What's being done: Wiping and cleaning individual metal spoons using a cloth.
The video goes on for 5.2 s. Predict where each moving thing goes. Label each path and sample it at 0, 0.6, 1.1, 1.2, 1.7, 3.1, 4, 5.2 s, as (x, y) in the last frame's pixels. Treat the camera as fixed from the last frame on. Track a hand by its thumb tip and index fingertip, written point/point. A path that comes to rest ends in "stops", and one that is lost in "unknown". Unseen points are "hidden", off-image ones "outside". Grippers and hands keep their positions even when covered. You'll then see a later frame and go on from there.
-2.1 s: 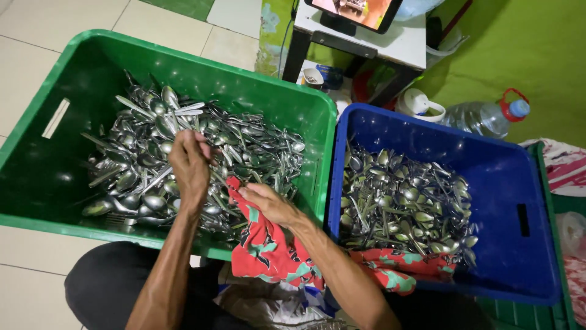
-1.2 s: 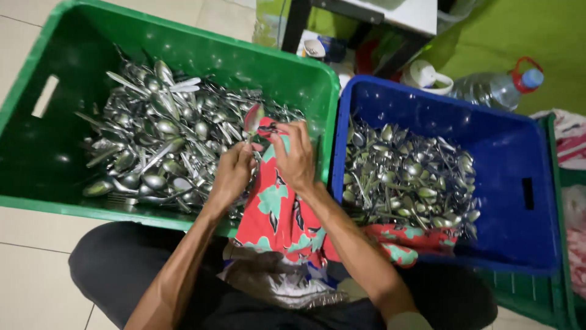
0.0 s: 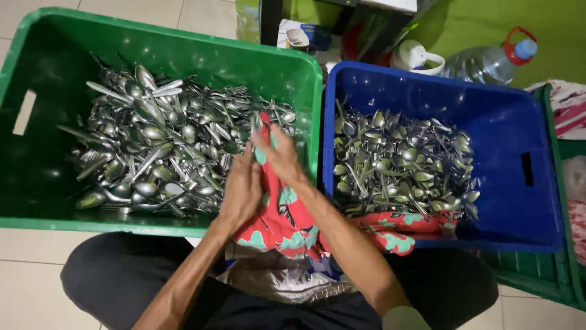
red floral cloth: (288, 215) (285, 229) (282, 230) (282, 229) (289, 235) (285, 237) (320, 244) (316, 245)
metal spoon: (255, 133) (218, 162) (229, 183) (213, 172) (217, 135) hidden hidden hidden
left hand: (251, 162)/(250, 145) (191, 125)/(208, 130) (194, 128)/(210, 140) (171, 124)/(191, 136) (210, 134)/(240, 141) (236, 124)/(237, 120) (251, 140)/(247, 140) (242, 135)/(239, 138)
right hand: (264, 134)/(261, 130) (224, 181)/(230, 184) (219, 180)/(227, 189) (221, 178)/(226, 191) (231, 159)/(229, 147) (237, 197)/(235, 187) (242, 196)/(236, 191) (242, 202)/(244, 201)

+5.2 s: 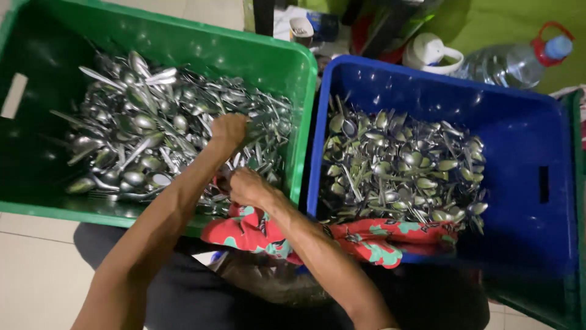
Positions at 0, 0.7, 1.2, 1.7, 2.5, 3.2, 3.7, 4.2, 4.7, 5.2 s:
red floral cloth: (307, 237) (263, 207) (259, 211) (263, 206) (265, 196) (261, 213) (261, 218) (261, 204) (266, 207) (269, 208)
metal fork: hidden hidden (217, 137) (228, 131) (230, 132) (223, 143) (235, 126) (242, 126) (268, 108) hidden
left hand: (241, 124)/(238, 127) (198, 142)/(200, 145) (211, 144)/(215, 154) (211, 145)/(218, 156) (216, 148)/(220, 158) (218, 147)/(226, 159) (215, 148)/(220, 158) (227, 152)/(228, 165) (252, 163)/(253, 167) (258, 158)/(255, 155)
right hand: (236, 189)/(238, 188) (260, 125)/(258, 123) (225, 134)/(222, 124) (261, 110)/(257, 105) (278, 113)/(280, 104) (237, 144)/(230, 134) (235, 146)/(226, 131) (252, 132)/(253, 120) (258, 118)/(253, 119) (267, 117)/(260, 117)

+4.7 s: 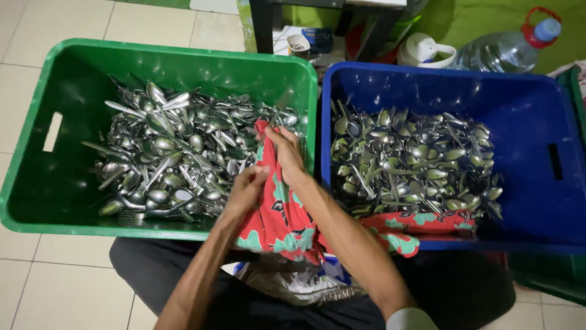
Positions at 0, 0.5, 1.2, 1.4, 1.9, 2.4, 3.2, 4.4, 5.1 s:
red floral cloth: (284, 213) (287, 213) (287, 213) (287, 213) (288, 214) (286, 230) (284, 227) stops
metal fork: (276, 117) hidden hidden hidden (277, 118) (230, 165) (228, 160) (237, 149) (235, 162)
left hand: (266, 171)/(267, 175) (272, 166)/(269, 164) (265, 165)/(263, 167) (265, 166)/(264, 159) (269, 177)/(270, 179) (209, 137)/(228, 132) (210, 141)/(223, 138) (233, 160)/(237, 170) (231, 173)/(239, 174)
right hand: (268, 127)/(263, 130) (275, 126)/(269, 127) (274, 126)/(268, 127) (274, 126)/(268, 126) (270, 130)/(265, 131) (235, 176)/(241, 184) (231, 170)/(242, 172) (242, 160)/(232, 149) (245, 157)/(241, 152)

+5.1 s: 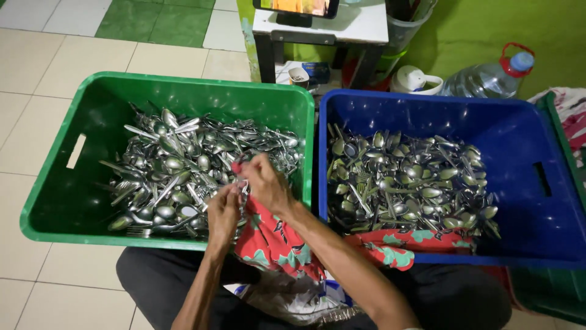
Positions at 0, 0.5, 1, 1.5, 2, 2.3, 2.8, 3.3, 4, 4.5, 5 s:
red floral cloth: (282, 240) (285, 237) (282, 241) (281, 243) (284, 249) (283, 247) (281, 241) (283, 230) (288, 236) (285, 247) (301, 246)
metal fork: (240, 179) (257, 179) (233, 181) (238, 193) (230, 176) (234, 175) (243, 173) (251, 171) (253, 172) (239, 182) hidden
left hand: (235, 189)/(243, 190) (248, 189)/(250, 186) (224, 161)/(240, 163) (212, 162)/(224, 173) (231, 173)/(224, 167) (220, 168)/(215, 166) (235, 179)/(243, 182) (244, 180)/(252, 183) (248, 184)/(249, 172) (233, 171)/(241, 169) (193, 143)/(200, 146)
right hand: (248, 174)/(245, 169) (259, 171)/(259, 172) (237, 194)/(245, 203) (241, 194)/(243, 201) (244, 199)/(249, 194) (235, 197)/(244, 202) (250, 177)/(244, 165) (278, 149)/(282, 145) (260, 163)/(259, 163) (239, 190)/(249, 193) (250, 201)/(253, 196)

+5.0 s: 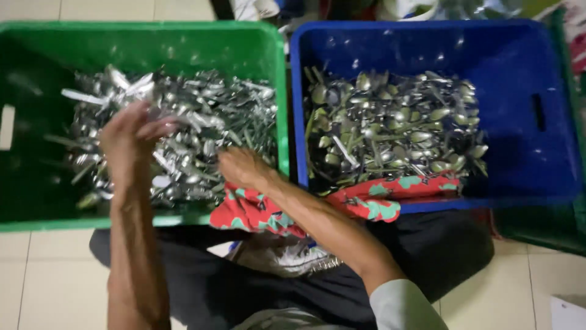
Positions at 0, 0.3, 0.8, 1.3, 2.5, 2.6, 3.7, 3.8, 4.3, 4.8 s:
red floral cloth: (284, 209) (278, 216) (278, 222) (279, 214) (263, 195) (264, 194) (267, 195) (267, 194) (266, 194) (265, 200)
metal spoon: hidden hidden hidden hidden (220, 128) (225, 126) (232, 131) (232, 130) (228, 126) (220, 132)
left hand: (141, 105)/(152, 107) (197, 89)/(207, 79) (213, 136)/(213, 137) (211, 134)/(207, 130) (212, 136)/(219, 152) (213, 137)/(219, 154) (218, 141)/(219, 154) (219, 141)/(220, 154) (213, 140)/(220, 148) (216, 139)/(220, 146)
right hand: (225, 166)/(228, 160) (233, 187)/(238, 185) (234, 184)/(241, 186) (233, 175)/(240, 178) (233, 115)/(225, 97) (245, 106)/(237, 95) (249, 108)/(246, 104) (251, 105)/(249, 100) (249, 101)/(252, 96) (230, 115)/(229, 107)

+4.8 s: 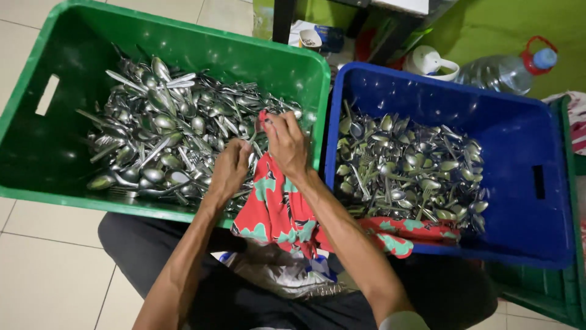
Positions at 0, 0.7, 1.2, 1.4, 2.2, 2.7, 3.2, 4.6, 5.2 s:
metal spoon: (253, 138) (243, 122) (261, 125) (260, 126) (282, 123) (275, 123) (301, 111) (191, 125) hidden
left hand: (247, 144)/(247, 150) (236, 141)/(240, 149) (251, 142)/(254, 155) (250, 143)/(254, 153) (271, 157)/(265, 165) (263, 142)/(264, 152) (269, 170)/(273, 172) (196, 125)/(217, 130) (249, 148)/(254, 158)
right hand: (268, 124)/(269, 116) (283, 114)/(287, 115) (280, 130)/(270, 128) (274, 132)/(266, 136) (282, 123)/(283, 130) (275, 131)/(272, 133) (295, 121)/(291, 124) (247, 161)/(252, 170) (257, 144)/(254, 136)

